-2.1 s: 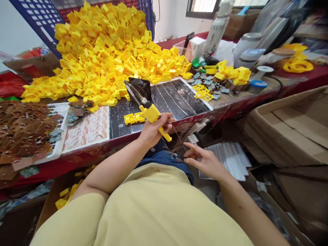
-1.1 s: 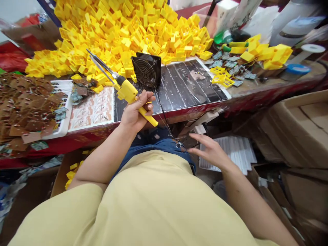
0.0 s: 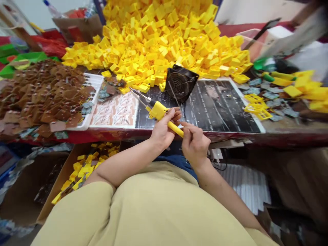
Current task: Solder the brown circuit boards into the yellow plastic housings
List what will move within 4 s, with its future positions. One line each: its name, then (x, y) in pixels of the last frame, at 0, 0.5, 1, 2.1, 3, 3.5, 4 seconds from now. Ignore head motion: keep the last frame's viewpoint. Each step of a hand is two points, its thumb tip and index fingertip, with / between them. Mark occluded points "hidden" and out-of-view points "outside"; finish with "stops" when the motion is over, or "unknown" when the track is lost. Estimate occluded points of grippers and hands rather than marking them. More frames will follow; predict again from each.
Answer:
yellow soldering gun: (159, 111) (231, 114) (225, 111) (214, 104) (214, 100) stops
thin silver solder wire: (179, 111) (256, 134) hidden (294, 158) (273, 160) (282, 159) (280, 158)
left hand: (173, 109)/(176, 110) (251, 133)/(247, 131) (214, 115)/(229, 108) (219, 106)/(226, 109) stops
right hand: (185, 130)/(183, 129) (257, 136)/(252, 136) (258, 126)/(247, 128) (299, 169)/(303, 166) (284, 173)/(284, 172) (292, 173)/(290, 171) (287, 167)/(280, 165)

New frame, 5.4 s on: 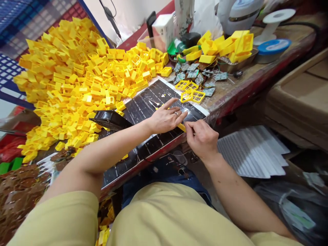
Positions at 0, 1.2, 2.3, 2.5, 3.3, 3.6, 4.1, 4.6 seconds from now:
yellow soldering gun: (168, 116) (165, 113) (165, 113) (165, 113) (155, 118) (156, 123) stops
thin silver solder wire: (184, 122) (209, 150) (185, 157) (213, 152) (211, 136) (209, 139) (210, 146) (221, 162)
left hand: (179, 116)/(184, 113) (166, 127)/(161, 129) (157, 143)/(153, 149) (147, 128)/(147, 131) (154, 121)/(159, 114) (152, 127)/(157, 121) (156, 124)/(157, 125) (157, 125)/(165, 123)
right hand: (187, 124)/(186, 128) (226, 161)/(224, 164) (204, 166)/(200, 166) (226, 165)/(220, 163) (221, 146)/(216, 143) (218, 149)/(213, 147) (222, 156)/(219, 154) (235, 174)/(235, 172)

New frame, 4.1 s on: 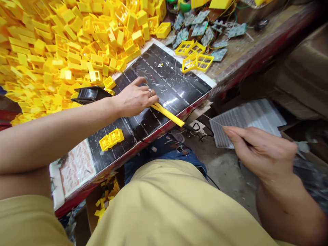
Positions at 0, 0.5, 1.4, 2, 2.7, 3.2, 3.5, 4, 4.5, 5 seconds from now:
yellow soldering gun: (149, 101) (150, 101) (154, 102) (156, 103) (155, 104) stops
thin silver solder wire: (215, 122) (226, 137) (214, 139) (189, 124) (204, 135) (203, 133) (191, 128) (187, 128) (188, 124) (189, 128)
left hand: (151, 101)/(153, 103) (154, 102)/(162, 100) (155, 103)/(172, 95) (156, 103)/(176, 96) (154, 104)/(174, 97) (155, 106)/(175, 98) (154, 104)/(176, 98) (155, 103)/(173, 98) (158, 107)/(174, 99) (151, 104)/(175, 98)
right hand: (227, 131)/(224, 130) (239, 149)/(240, 147) (226, 148)/(226, 146) (188, 130)/(191, 119) (210, 147)/(209, 140) (210, 139)/(207, 138) (199, 133)/(195, 131) (189, 130)/(188, 127) (193, 126)/(190, 127) (185, 132)/(188, 121)

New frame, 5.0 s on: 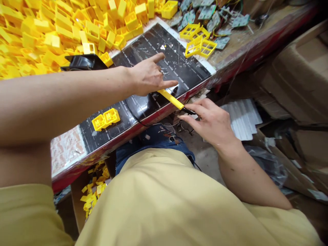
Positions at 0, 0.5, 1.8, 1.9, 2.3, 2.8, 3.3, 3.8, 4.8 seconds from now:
yellow soldering gun: (154, 85) (157, 86) (158, 83) (158, 84) (158, 84) (158, 83) (153, 83) (158, 75) (156, 75)
thin silver solder wire: (186, 111) (183, 110) (184, 110) (185, 110) (184, 110) (188, 112) (189, 112) (190, 111) (196, 111)
left hand: (151, 84)/(175, 83) (162, 89)/(175, 86) (160, 90)/(172, 87) (160, 90)/(173, 87) (162, 93)/(173, 88) (160, 92)/(171, 87) (164, 90)/(169, 86) (186, 108)/(189, 107) (190, 107)/(188, 112)
right hand: (182, 114)/(185, 105) (186, 114)/(184, 111) (187, 112)/(187, 112) (187, 111)/(187, 112) (186, 111)/(187, 110) (192, 115)/(192, 113) (194, 117)/(193, 115) (193, 116)/(192, 114) (198, 112)/(201, 115)

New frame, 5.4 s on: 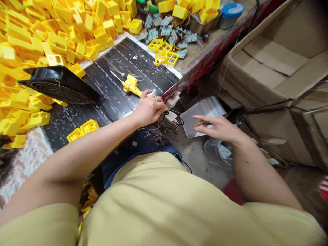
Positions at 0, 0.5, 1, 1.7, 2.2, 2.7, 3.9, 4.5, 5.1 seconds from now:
yellow soldering gun: (132, 85) (133, 84) (133, 83) (125, 89) stops
thin silver solder wire: (179, 115) (165, 110) (162, 109) (165, 105) (167, 108) (171, 109) (164, 108) (171, 110) (169, 109)
left hand: (167, 108)/(166, 113) (155, 108)/(160, 101) (150, 93)/(148, 100) (118, 95)/(126, 85) (130, 92)/(135, 93) (130, 92)/(148, 89) (128, 90)/(149, 89) stops
right hand: (193, 129)/(190, 119) (167, 114)/(167, 111) (161, 112)/(162, 112) (166, 108)/(169, 106) (166, 111)/(170, 110) (175, 113)/(176, 108) (165, 109)/(165, 110) (177, 114)/(176, 107) (173, 113)/(172, 114)

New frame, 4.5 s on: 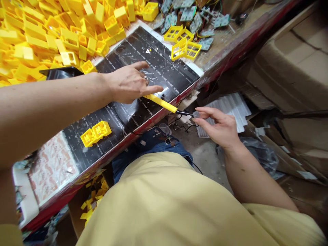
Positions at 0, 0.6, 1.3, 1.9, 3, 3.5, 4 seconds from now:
yellow soldering gun: (137, 91) (137, 90) (144, 94) (146, 93) (150, 92) (146, 92) (146, 91)
thin silver solder wire: (187, 113) (184, 113) (182, 114) (180, 115) (178, 114) (177, 111) (177, 110)
left hand: (141, 92)/(162, 90) (139, 91)/(160, 89) (139, 96)/(159, 94) (149, 96)/(158, 96) (150, 96)/(160, 97) (146, 96)/(156, 95) (146, 97)/(157, 95)
right hand: (193, 119)/(193, 111) (188, 118)/(187, 118) (180, 120)/(183, 102) (188, 121)/(185, 120) (182, 116)/(181, 116) (180, 115)/(181, 113) (179, 111)/(180, 111)

